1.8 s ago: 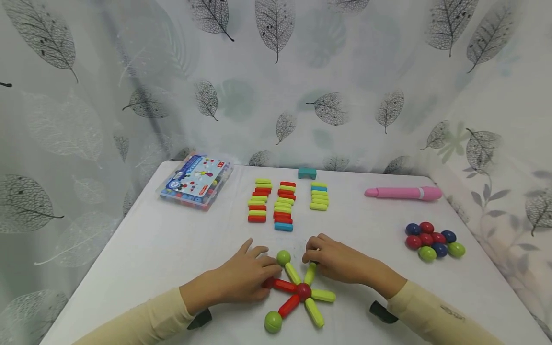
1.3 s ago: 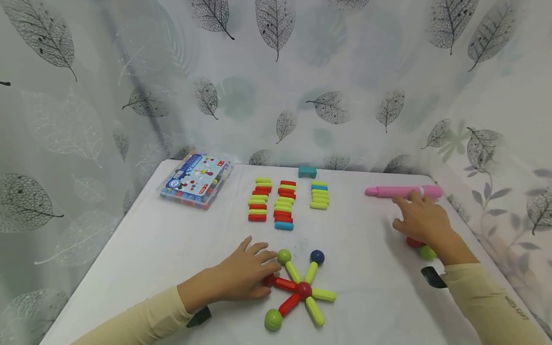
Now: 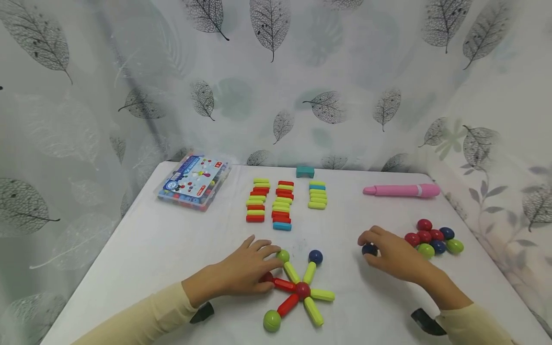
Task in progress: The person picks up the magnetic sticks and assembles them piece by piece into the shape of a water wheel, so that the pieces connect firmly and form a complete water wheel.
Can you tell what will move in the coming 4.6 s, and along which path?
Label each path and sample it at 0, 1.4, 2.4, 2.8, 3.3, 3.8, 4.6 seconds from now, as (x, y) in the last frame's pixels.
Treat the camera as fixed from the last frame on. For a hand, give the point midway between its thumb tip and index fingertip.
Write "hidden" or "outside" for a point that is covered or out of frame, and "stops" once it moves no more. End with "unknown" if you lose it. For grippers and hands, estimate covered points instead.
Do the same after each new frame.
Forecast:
dark blue magnetic ball: (369, 250) hidden (334, 273) stops
red magnetic ball: (424, 225) (424, 225) hidden hidden hidden (359, 279) hidden
left hand: (281, 277) (279, 280) (275, 288) unknown
right hand: (363, 254) (332, 292) (419, 215) (418, 219) (405, 217) (352, 282) (325, 328)

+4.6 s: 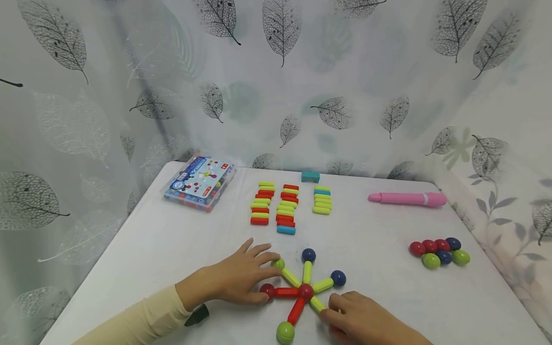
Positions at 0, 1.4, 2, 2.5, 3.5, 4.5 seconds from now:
yellow-green magnetic stick: (322, 211) (316, 211) (317, 214) (296, 247) (293, 257) (296, 259)
right hand: (328, 335) (319, 211) (320, 215) (299, 249) (297, 261) (304, 257)

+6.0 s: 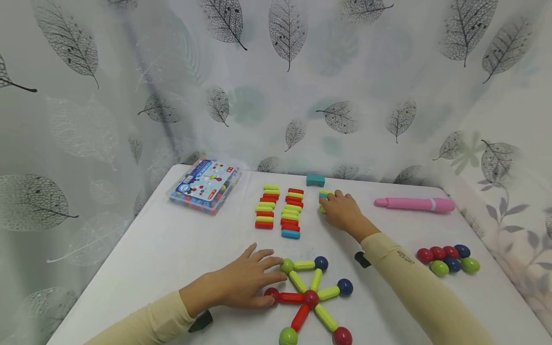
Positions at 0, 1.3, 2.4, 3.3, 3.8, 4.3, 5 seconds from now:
magnetic stick-and-ball wheel: hidden hidden (312, 298) (322, 294) stops
dark blue magnetic ball: (321, 263) (321, 263) (321, 263) (302, 261) (287, 275) stops
dark blue magnetic ball: (345, 287) (345, 287) hidden hidden (314, 255) stops
red magnetic ball: (342, 336) (342, 336) (342, 336) (361, 298) (346, 269) stops
yellow-green magnetic stick: (304, 265) (304, 265) (304, 265) (293, 275) (291, 298) stops
yellow-green magnetic stick: (323, 211) (333, 265) (330, 273) (319, 262) (301, 265) stops
right hand: (327, 208) (339, 271) (331, 266) (336, 266) (319, 224) (326, 205) (326, 212)

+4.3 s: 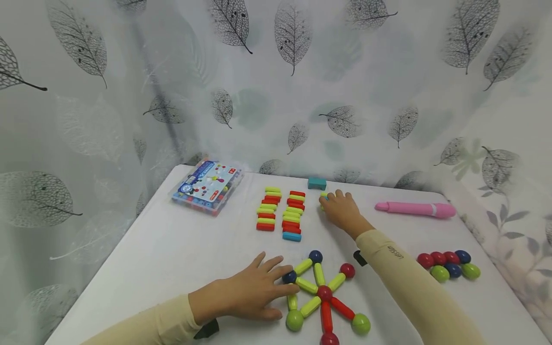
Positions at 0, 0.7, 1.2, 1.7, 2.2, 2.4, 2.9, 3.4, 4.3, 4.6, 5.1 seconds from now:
magnetic stick-and-ball wheel: (325, 293) (325, 293) (325, 293) (325, 293) (325, 293) (324, 293) (324, 293) (324, 293) (320, 299) (321, 311) (318, 302)
dark blue magnetic ball: (289, 277) (289, 277) (289, 277) (289, 277) (289, 277) (289, 277) (289, 277) (289, 277) (287, 313) (287, 328) (286, 324)
dark blue magnetic ball: (316, 257) (316, 257) (316, 257) (316, 257) (316, 257) (316, 257) (316, 257) (316, 257) (301, 264) (289, 286) (285, 285)
red magnetic ball: (347, 271) (347, 271) (347, 271) (347, 271) (347, 271) (347, 271) (347, 271) (347, 271) (337, 269) (320, 271) (312, 263)
yellow-green magnetic stick: (292, 301) (292, 301) (292, 301) (292, 301) (292, 301) (292, 301) (292, 301) (292, 301) (291, 317) (298, 342) (305, 339)
yellow-green magnetic stick: (303, 266) (303, 266) (303, 266) (303, 266) (303, 266) (303, 266) (303, 266) (303, 266) (294, 277) (285, 311) (284, 309)
yellow-green magnetic stick: (327, 211) (324, 215) (326, 257) (326, 261) (333, 265) (333, 265) (333, 265) (333, 265) (319, 267) (307, 277) (300, 271)
yellow-green magnetic stick: (328, 204) (328, 204) (328, 204) (328, 204) (328, 204) (328, 204) (323, 204) (324, 206) (347, 242) (344, 245) (335, 244)
right hand: (328, 207) (328, 215) (332, 259) (332, 266) (328, 214) (327, 204) (325, 204) (327, 205) (350, 245) (345, 245) (337, 246)

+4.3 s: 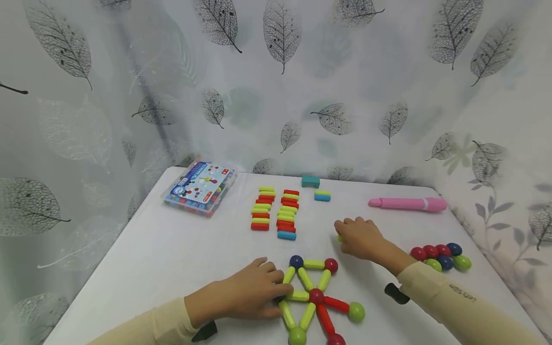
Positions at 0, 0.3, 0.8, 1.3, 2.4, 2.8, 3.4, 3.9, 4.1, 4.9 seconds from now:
magnetic stick-and-ball wheel: (316, 296) (316, 307) (314, 299) (310, 289) (310, 289) (310, 289) (313, 290) stops
dark blue magnetic ball: (283, 311) (283, 326) (283, 323) (282, 317) (284, 319) (284, 319) (298, 332) (319, 339) stops
dark blue magnetic ball: (296, 262) (285, 284) (281, 283) (278, 278) (279, 280) (279, 280) (280, 289) (283, 310) (282, 315) (282, 315)
red magnetic ball: (331, 265) (315, 268) (307, 260) (300, 253) (299, 254) (299, 254) (291, 258) (283, 270) (281, 274) (281, 274)
yellow-green magnetic stick: (287, 315) (295, 339) (301, 336) (302, 327) (304, 329) (304, 329) (320, 331) (337, 329) stops
yellow-green magnetic stick: (289, 275) (281, 309) (280, 307) (279, 302) (280, 304) (280, 304) (287, 314) (299, 325) stops
yellow-green magnetic stick: (314, 265) (302, 275) (295, 269) (291, 262) (290, 263) (290, 263) (286, 269) (284, 293) (281, 299) (281, 299)
yellow-green magnetic stick: (341, 239) (337, 241) (329, 241) (313, 256) (311, 258) (315, 260) (308, 258) (299, 262) (295, 265) (295, 265)
left hand: (290, 307) (297, 321) (298, 318) (296, 310) (296, 312) (297, 313) (299, 318) (296, 299) (296, 302) (292, 309)
right hand: (344, 241) (339, 242) (332, 243) (316, 262) (317, 263) (337, 273) (321, 260) (314, 229) (321, 218) (323, 198)

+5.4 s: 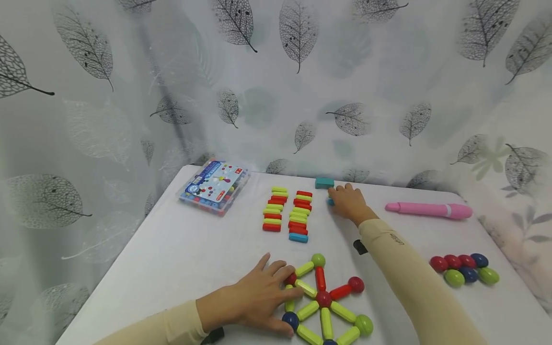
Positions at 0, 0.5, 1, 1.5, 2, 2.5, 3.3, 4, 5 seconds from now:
dark blue magnetic ball: (330, 343) (330, 343) (330, 343) (330, 343) (330, 343) outside outside (360, 340) (357, 336)
dark blue magnetic ball: (290, 321) (290, 321) (290, 321) (290, 321) (290, 321) (292, 322) (302, 337) outside (314, 340)
red magnetic ball: (290, 278) (290, 278) (290, 278) (290, 278) (290, 278) (292, 279) (287, 289) (286, 307) (285, 307)
yellow-green magnetic stick: (348, 336) (348, 336) (348, 336) (348, 336) (348, 336) (349, 336) (358, 327) (360, 315) (358, 314)
yellow-green magnetic stick: (309, 335) (309, 335) (309, 335) (309, 335) (309, 335) (311, 337) (325, 342) (339, 344) (336, 340)
yellow-green magnetic stick: (290, 305) (290, 305) (290, 305) (290, 305) (290, 305) (292, 306) (295, 316) (302, 330) (298, 326)
yellow-green magnetic stick: (304, 269) (304, 269) (304, 269) (304, 269) (304, 269) (306, 270) (298, 276) (292, 290) (290, 290)
light blue magnetic stick: (330, 202) (333, 223) (336, 262) (332, 267) (335, 270) (336, 270) (326, 266) (314, 267) (313, 267)
left hand: (303, 315) (305, 316) (305, 315) (305, 316) (304, 315) (305, 316) (303, 319) (305, 296) (298, 301)
right hand: (334, 202) (336, 227) (339, 269) (334, 273) (348, 275) (356, 284) (344, 272) (346, 199) (336, 191)

